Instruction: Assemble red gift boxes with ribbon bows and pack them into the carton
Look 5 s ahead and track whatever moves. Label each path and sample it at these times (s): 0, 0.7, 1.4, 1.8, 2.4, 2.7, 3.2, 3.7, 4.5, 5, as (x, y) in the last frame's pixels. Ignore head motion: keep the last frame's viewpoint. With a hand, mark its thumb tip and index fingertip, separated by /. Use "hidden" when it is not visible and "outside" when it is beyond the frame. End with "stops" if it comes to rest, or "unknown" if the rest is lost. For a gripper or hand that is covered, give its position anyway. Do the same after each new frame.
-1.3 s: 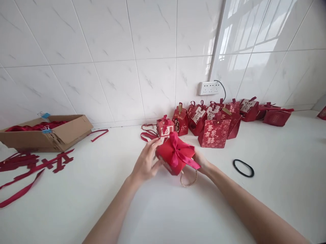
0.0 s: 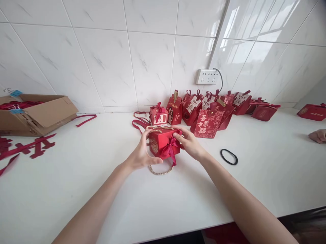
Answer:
red gift box with ribbon bow and rope handle: (164, 143) (159, 142) (156, 140) (156, 140) stops
left hand: (165, 161)/(154, 129) (152, 135)/(150, 127) (157, 139)/(145, 129) (156, 139)/(144, 129) (158, 139)/(146, 129) (158, 139)/(146, 129) (158, 140)/(145, 129) (160, 142)/(146, 130) stops
right hand: (173, 133)/(170, 128) (169, 137)/(165, 126) (165, 143)/(169, 149) (165, 154)/(171, 157) (169, 137)/(173, 147) (169, 165)/(173, 172) (153, 160)/(156, 171) (144, 164)/(148, 175) (137, 174)/(142, 185) (169, 147)/(178, 150)

